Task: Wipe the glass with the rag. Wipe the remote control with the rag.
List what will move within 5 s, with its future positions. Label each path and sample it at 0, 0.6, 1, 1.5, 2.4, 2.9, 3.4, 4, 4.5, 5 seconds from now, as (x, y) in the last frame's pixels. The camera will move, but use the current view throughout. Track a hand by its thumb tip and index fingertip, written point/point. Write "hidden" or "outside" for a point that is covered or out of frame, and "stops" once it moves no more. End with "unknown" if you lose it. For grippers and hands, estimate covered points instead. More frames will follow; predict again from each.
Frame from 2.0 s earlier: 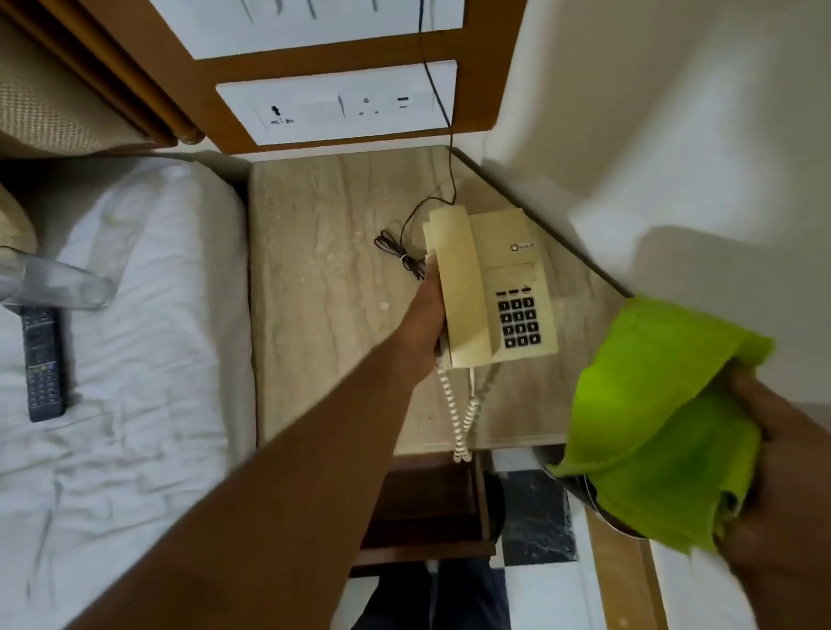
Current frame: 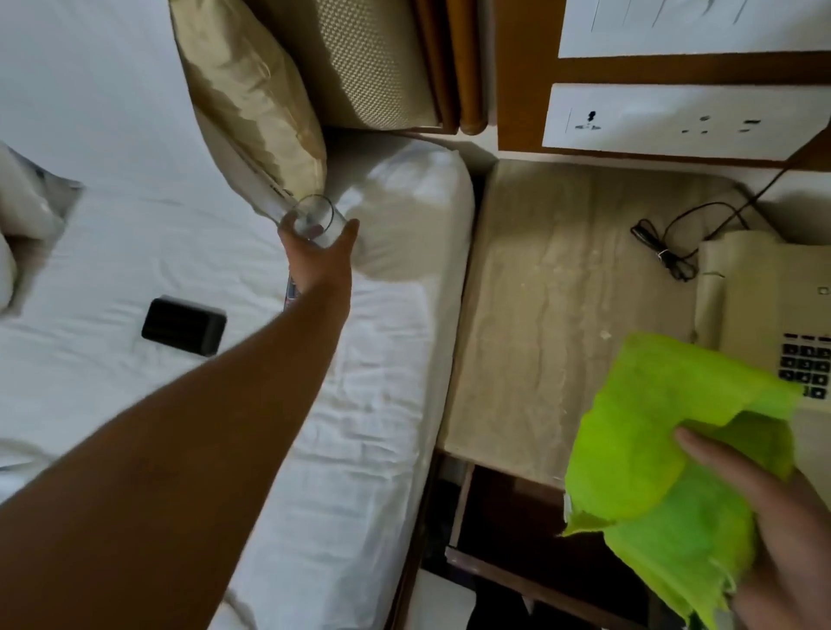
lime green rag: hidden (609, 287) (685, 376) (743, 333) outside hidden hidden (634, 392) (592, 486) (623, 514)
clear drinking glass: hidden (534, 333) (624, 348) (619, 322) (659, 263) (668, 249) stops
black remote control: (291, 288) (291, 288) (291, 288) (291, 288) (291, 288) (291, 288) (348, 305) (448, 335) (570, 377) (633, 407)

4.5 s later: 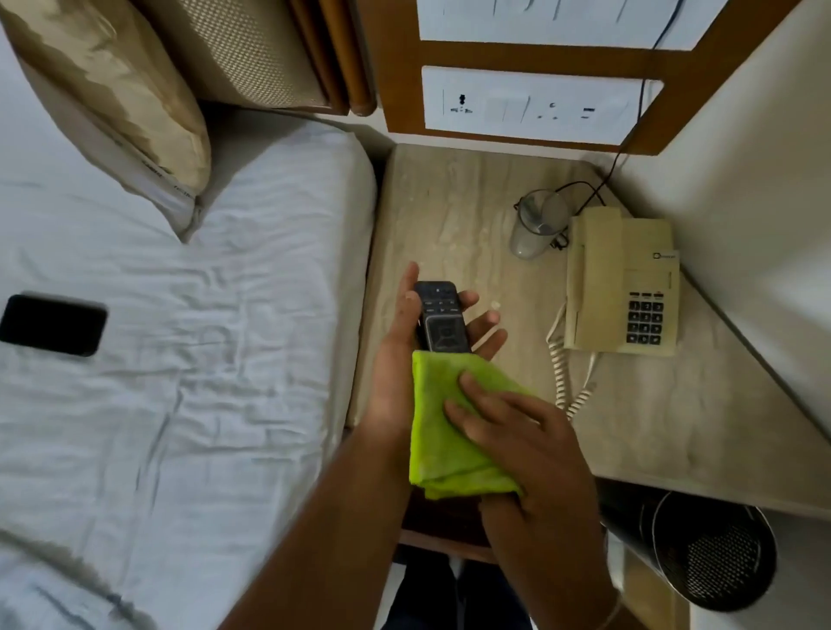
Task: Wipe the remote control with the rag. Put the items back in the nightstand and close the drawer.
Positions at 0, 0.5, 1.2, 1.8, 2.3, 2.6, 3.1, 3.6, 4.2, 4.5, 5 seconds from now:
lime green rag: (454, 426) (478, 445) (496, 313) (483, 500) (563, 509) (593, 482) (606, 471) (593, 373) (487, 498) (456, 543) (461, 535)
black remote control: (444, 335) (493, 355) (542, 435) (461, 397) (432, 342) (453, 254) (467, 231) (459, 230) stops
left hand: (421, 292)/(444, 268) (480, 321)/(510, 313) (504, 340)/(552, 332) (435, 346)/(450, 329) (440, 317)/(458, 320) (457, 241)/(461, 253) (475, 215)/(464, 236) (505, 229)/(508, 260) (478, 483)/(466, 460) (431, 549)/(438, 520) (422, 542)/(420, 516)
right hand: (490, 469)/(454, 397) (513, 486)/(477, 397) (527, 323)/(502, 275) (530, 508)/(470, 470) (547, 497)/(539, 491) (564, 448)/(569, 426) (600, 442)/(607, 422) (613, 371)/(607, 337) (492, 472)/(499, 443) (490, 512)/(489, 523) (503, 536)/(505, 524)

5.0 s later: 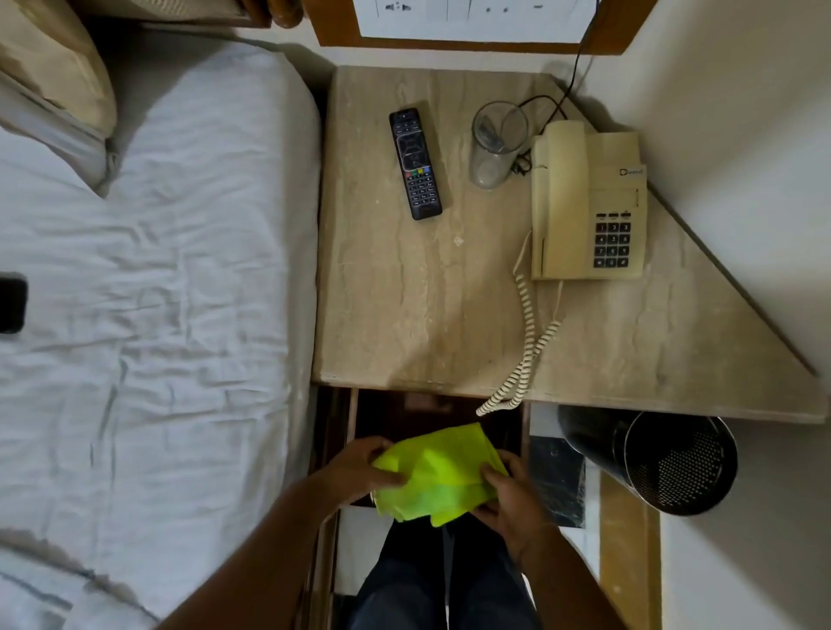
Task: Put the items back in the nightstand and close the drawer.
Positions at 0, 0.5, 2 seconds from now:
lime green rag: (439, 474) (446, 424) hidden
left hand: (400, 485)/(397, 461) (397, 422)/(395, 396) (435, 443)/(446, 411)
right hand: (480, 471)/(482, 459) (485, 443)/(487, 434) (583, 351)/(581, 362)

